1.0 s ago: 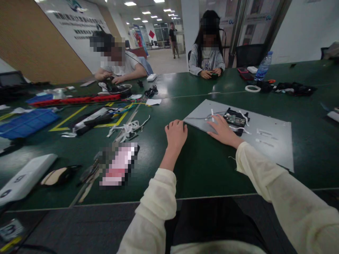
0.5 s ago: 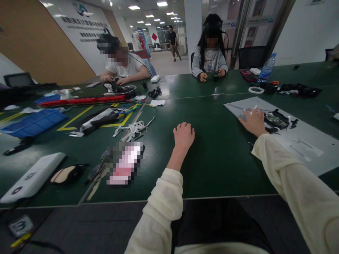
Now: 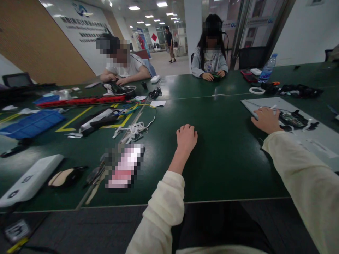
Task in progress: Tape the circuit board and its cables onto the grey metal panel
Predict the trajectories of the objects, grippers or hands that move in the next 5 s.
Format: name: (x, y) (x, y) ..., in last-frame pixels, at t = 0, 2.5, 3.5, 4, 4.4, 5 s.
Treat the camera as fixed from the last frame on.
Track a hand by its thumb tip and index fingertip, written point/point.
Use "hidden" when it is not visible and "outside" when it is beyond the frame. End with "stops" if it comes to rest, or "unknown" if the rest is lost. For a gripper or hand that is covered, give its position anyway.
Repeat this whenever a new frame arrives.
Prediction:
circuit board in black bracket with cables: (293, 121) hidden hidden (219, 139) stops
white tape strip: (307, 125) hidden hidden (291, 124) (291, 124) (283, 117)
left hand: (196, 131)/(195, 129) (197, 134)/(197, 131) (198, 134)/(198, 129) (210, 131)/(207, 118) (219, 149)/(214, 129) (218, 148)/(213, 130)

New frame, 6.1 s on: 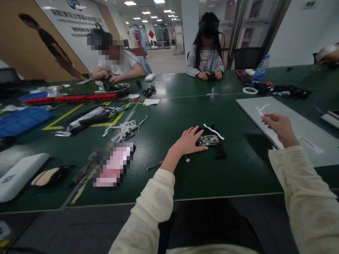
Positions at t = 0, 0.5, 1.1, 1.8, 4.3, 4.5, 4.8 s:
white tape strip: (261, 113) (220, 140) (222, 146) (228, 145) (217, 147) stops
white tape strip: (265, 106) (265, 106) (265, 106) (265, 106) (260, 106) (252, 97) (196, 121)
left hand: (207, 149)/(205, 130) (208, 149)/(205, 129) (219, 143)/(223, 144) (219, 146)/(216, 149) (201, 136)/(201, 136) (189, 128)/(189, 130) (178, 126)/(178, 127)
right hand: (262, 118)/(262, 117) (227, 139)/(224, 142) (223, 145)/(223, 148) (225, 145)/(225, 142) (269, 98)/(267, 100) (256, 99)/(254, 102) (207, 129)/(203, 129)

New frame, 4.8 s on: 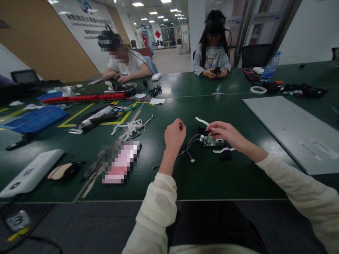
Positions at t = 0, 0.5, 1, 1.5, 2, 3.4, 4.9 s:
grey metal panel: (297, 131) (297, 131) (297, 131) (297, 131) (297, 131) (297, 132) (261, 138)
circuit board in black bracket with cables: (213, 140) (213, 140) (213, 140) (213, 140) (213, 137) (215, 139) (213, 125)
white tape strip: (224, 150) (224, 150) (224, 150) (224, 150) (224, 150) (224, 150) (229, 136)
white tape strip: (202, 121) (194, 133) (197, 129) (190, 138) (194, 141) (199, 144) (192, 138)
left hand: (183, 125)/(183, 126) (189, 127)/(188, 131) (199, 125)/(200, 129) (199, 127)/(202, 125) (209, 134)/(211, 129) (216, 147)/(213, 128) (213, 135)/(208, 110)
right hand: (213, 129)/(209, 129) (200, 140)/(195, 140) (201, 136)/(201, 134) (197, 139)/(200, 143) (208, 132)/(210, 137) (264, 121)/(272, 121) (238, 145)/(236, 133)

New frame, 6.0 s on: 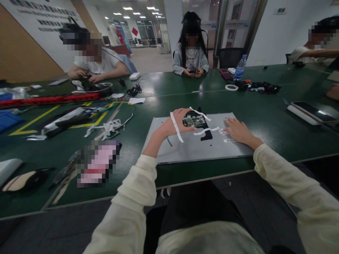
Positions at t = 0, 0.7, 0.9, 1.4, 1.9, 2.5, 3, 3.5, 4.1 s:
circuit board in black bracket with cables: (194, 121) (197, 133) (196, 133) (197, 133) (200, 133) (199, 133) (193, 133) stops
white tape strip: (207, 131) (207, 142) (206, 142) (204, 142) (204, 142) (204, 142) (204, 143) (205, 142) (202, 138)
white tape strip: (176, 127) (181, 139) (181, 139) (187, 130) (190, 131) (190, 131) (186, 130) (192, 163) (191, 167)
left hand: (196, 130)/(193, 111) (197, 141)/(195, 122) (197, 142)/(194, 123) (195, 124)/(198, 118) (195, 125)/(199, 123) (194, 125)/(196, 123) (191, 120)/(194, 116) (198, 146)/(203, 142) (195, 148)/(198, 139)
right hand: (226, 129)/(226, 121) (224, 130)/(223, 121) (224, 131)/(223, 122) (212, 127)/(207, 125) (211, 136)/(204, 130) (213, 141)/(206, 137) (215, 139)/(208, 137) (211, 138)/(209, 141) (211, 136)/(212, 139)

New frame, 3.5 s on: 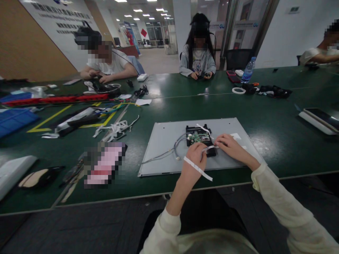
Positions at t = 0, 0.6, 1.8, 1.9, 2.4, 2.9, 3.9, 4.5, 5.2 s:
white tape strip: (198, 169) (196, 173) (206, 179) (205, 177) (204, 176) (196, 174) (178, 141) (177, 141) (174, 140)
left hand: (204, 152)/(209, 148) (201, 154)/(204, 145) (210, 159)/(211, 148) (209, 158)/(210, 147) (206, 159)/(207, 147) (203, 155)/(204, 147) (172, 161)/(168, 151) (157, 161)/(160, 160) (177, 153)/(175, 145)
right hand: (217, 144)/(215, 146) (217, 142)/(218, 145) (215, 146)/(216, 146) (216, 145)/(217, 146) (222, 145)/(219, 142) (209, 180)/(205, 171) (184, 150)/(179, 146) stops

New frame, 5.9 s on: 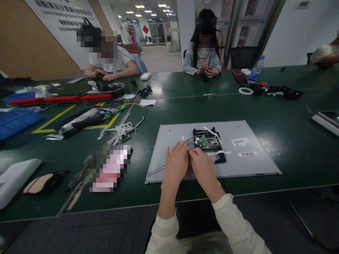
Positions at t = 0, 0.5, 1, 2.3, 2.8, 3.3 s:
grey metal panel: (210, 150) (210, 150) (210, 150) (210, 150) (211, 147) (241, 135)
circuit board in black bracket with cables: (207, 142) (207, 142) (207, 142) (207, 142) (208, 139) (230, 125)
white tape strip: (185, 143) (186, 144) (187, 147) (187, 147) (189, 144) (211, 122)
left hand: (185, 152)/(190, 145) (185, 150)/(186, 137) (189, 151)/(187, 137) (185, 143)/(178, 128) (180, 142)/(174, 127) (177, 143)/(174, 132)
right hand: (191, 155)/(188, 155) (191, 167)/(188, 166) (193, 174)/(187, 168) (223, 185)/(209, 160) (220, 175)/(211, 152) (225, 148)/(227, 134)

